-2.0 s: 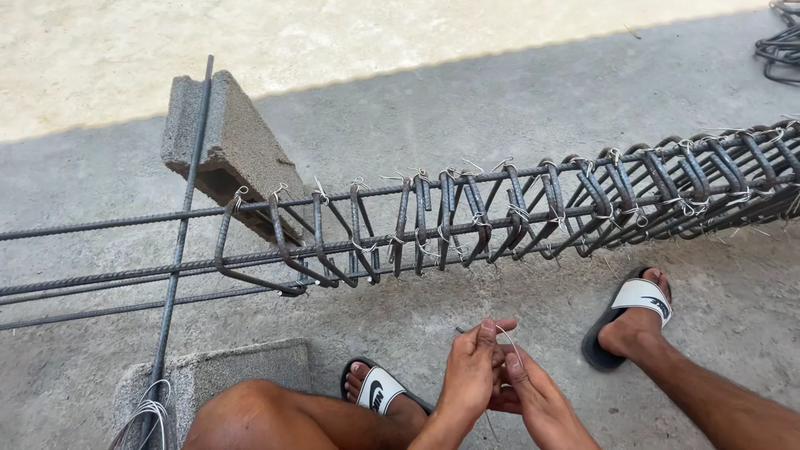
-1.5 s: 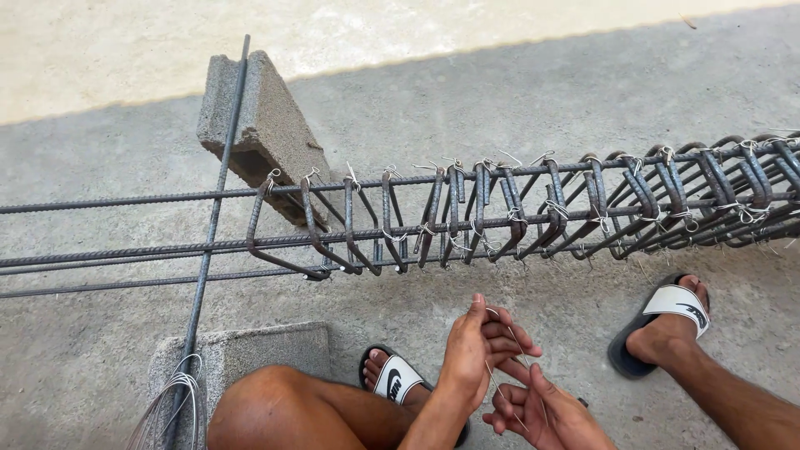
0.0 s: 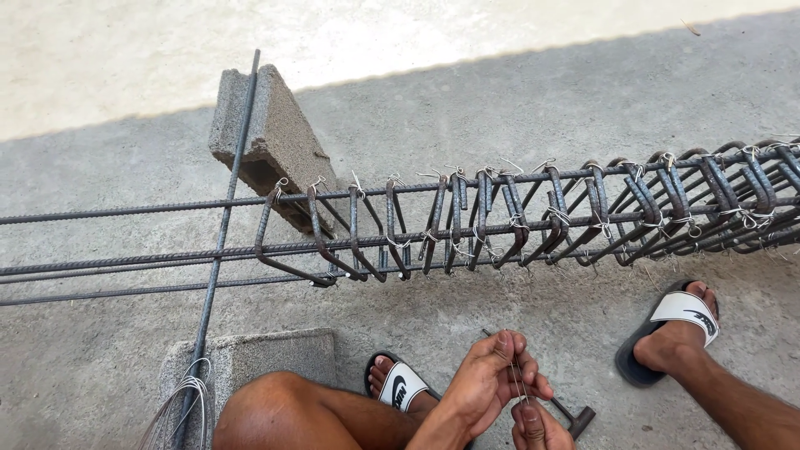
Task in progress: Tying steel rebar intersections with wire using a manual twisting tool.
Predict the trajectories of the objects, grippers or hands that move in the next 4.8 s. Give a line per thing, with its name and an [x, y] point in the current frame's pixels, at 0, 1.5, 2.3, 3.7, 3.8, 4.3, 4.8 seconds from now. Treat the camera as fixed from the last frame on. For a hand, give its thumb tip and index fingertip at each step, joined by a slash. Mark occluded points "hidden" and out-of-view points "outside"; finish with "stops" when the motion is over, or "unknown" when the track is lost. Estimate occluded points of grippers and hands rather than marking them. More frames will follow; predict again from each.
short silver tie wire: [516, 375] [489, 364] [418, 317] [411, 295] stops
left hand: [507, 331]/[522, 350] [461, 320]/[477, 335] [398, 287]/[396, 278] [387, 286]/[384, 279] [386, 281]/[386, 281] [382, 269]/[388, 276] [392, 276]/[394, 287]
right hand: [531, 407]/[516, 422] [507, 394]/[496, 387] [435, 322]/[425, 328] [420, 294]/[413, 297] stops

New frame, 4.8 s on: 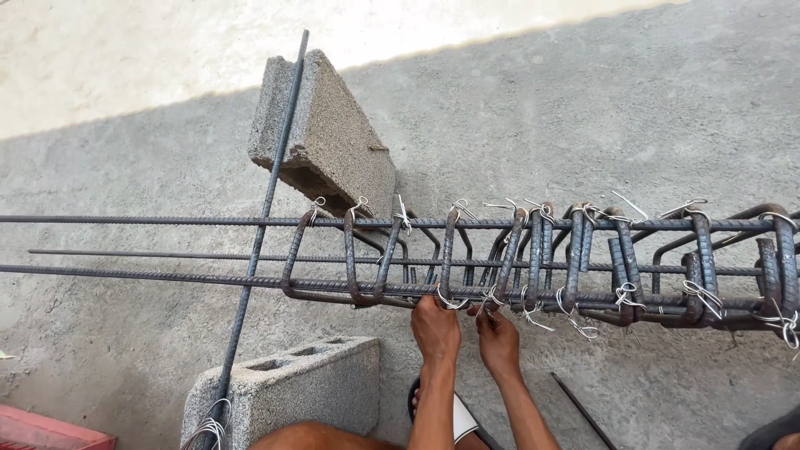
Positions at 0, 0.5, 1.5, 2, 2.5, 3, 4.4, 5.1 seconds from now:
short silver tie wire: [468, 311] [462, 317] [463, 313] [464, 317] [456, 316] [457, 316] [452, 310] [451, 302]
left hand: [449, 297]/[451, 310] [452, 331]/[454, 337] [448, 318]/[458, 326] [461, 328]/[463, 332] [466, 341]/[445, 310] [476, 323]/[464, 331] [442, 325]/[450, 326] [454, 308]/[453, 319]
right hand: [477, 311]/[468, 317] [483, 320]/[471, 330] [476, 330]/[470, 328] [470, 334]/[466, 334] [468, 327]/[460, 322] [467, 316]/[451, 321] [450, 315]/[446, 316] [611, 448]/[627, 442]

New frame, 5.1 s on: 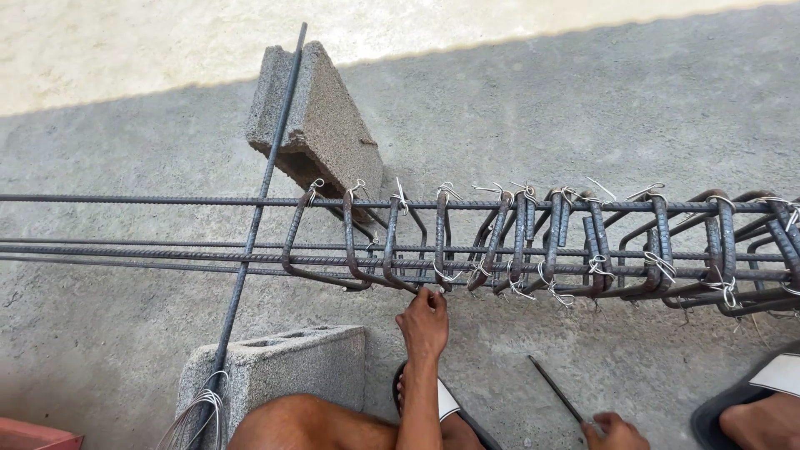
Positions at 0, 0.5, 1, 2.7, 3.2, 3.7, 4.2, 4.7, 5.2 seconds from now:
short silver tie wire: [439, 289] [440, 294] [451, 291] [450, 301] [445, 290] [445, 292] [455, 290] stops
T-handled steel twisting hook: [562, 397] [551, 400] [535, 402] [510, 391] [510, 389] [510, 387] [482, 384] [488, 388] [473, 385]
left hand: [441, 294]/[440, 305] [439, 299]/[433, 296] [450, 298]/[455, 308] [446, 308]/[448, 313] [450, 298]/[448, 298] [441, 312]/[446, 308] [451, 308]/[454, 304] [460, 302]/[445, 308] [468, 309]/[448, 305]

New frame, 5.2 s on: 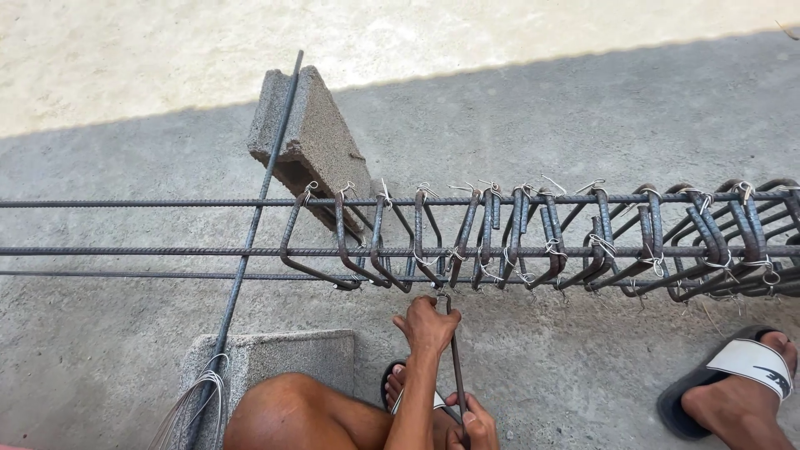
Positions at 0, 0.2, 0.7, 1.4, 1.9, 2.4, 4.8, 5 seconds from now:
short silver tie wire: [441, 295] [441, 294] [442, 293] [440, 288] [442, 285] [441, 285] [429, 324] [429, 324]
T-handled steel twisting hook: [458, 373] [453, 375] [463, 369] [473, 364] [469, 366] [473, 360] [450, 320] [463, 319]
left hand: [455, 310]/[436, 307] [455, 310]/[438, 306] [453, 302]/[441, 302] [455, 303]/[447, 308] [453, 301]/[451, 307] [453, 299]/[454, 311] unknown
right hand: [469, 417]/[448, 404] [443, 430]/[445, 413] [455, 436]/[481, 403] [474, 442]/[487, 403] [468, 445]/[488, 397] [489, 424]/[482, 389] [452, 345]/[472, 366] [485, 320]/[477, 342]

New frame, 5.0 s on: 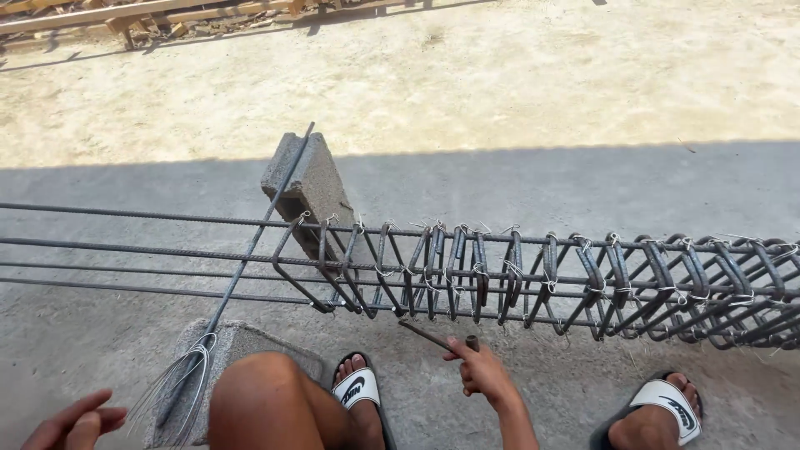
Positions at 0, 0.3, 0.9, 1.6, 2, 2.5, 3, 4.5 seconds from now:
T-handled steel twisting hook: [435, 339] [463, 352] [452, 347] [456, 349] [458, 351] [455, 334] [454, 329] [470, 400]
short silver tie wire: hidden hidden hidden hidden [207, 349] [243, 249] [351, 243] [403, 238]
left hand: [94, 413]/[107, 394] [212, 243]/[217, 222] [182, 344]/[188, 342] [214, 347]/[221, 345] [201, 338]/[214, 337] [223, 244]/[236, 242] [344, 206]/[350, 226] [369, 213]/[390, 226]
right hand: [453, 338]/[445, 361] [486, 359]/[472, 368] [473, 342]/[469, 365] [476, 345]/[482, 371] [477, 347]/[481, 373] [479, 332]/[485, 355] [478, 336]/[479, 330] [481, 350]/[468, 350]

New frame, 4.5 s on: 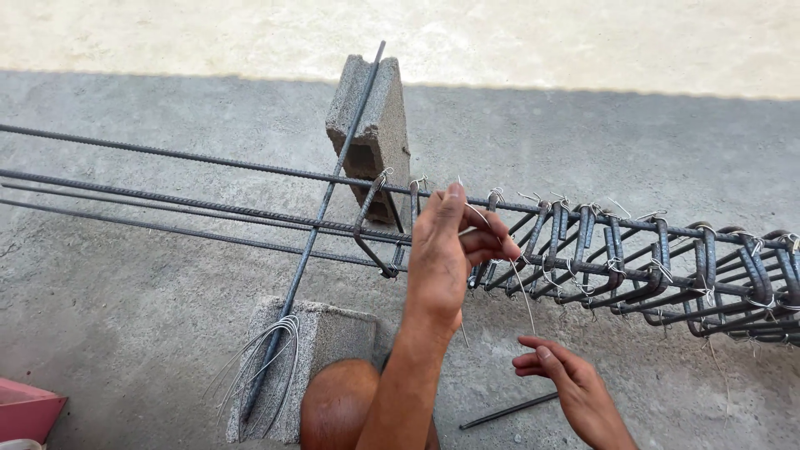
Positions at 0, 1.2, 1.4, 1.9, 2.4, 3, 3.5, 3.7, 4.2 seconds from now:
short silver tie wire: [495, 233] [567, 299] [564, 305] [561, 322] [553, 350] [566, 341] [564, 337] [576, 337] [568, 341]
left hand: [450, 194]/[474, 212] [554, 262]/[577, 275] [556, 263]/[575, 278] [547, 276]/[568, 302] [539, 300]/[558, 328] [557, 294]/[572, 317] [552, 285]/[577, 316] [571, 292]/[602, 310] [563, 293]/[576, 318]
right hand: [548, 349]/[526, 342] [587, 340]/[564, 352] [582, 337]/[562, 356] [580, 351]/[558, 373] [565, 373]/[559, 397] [572, 366]/[560, 391] [569, 369]/[560, 397] [594, 373]/[578, 391] [582, 367]/[571, 391]

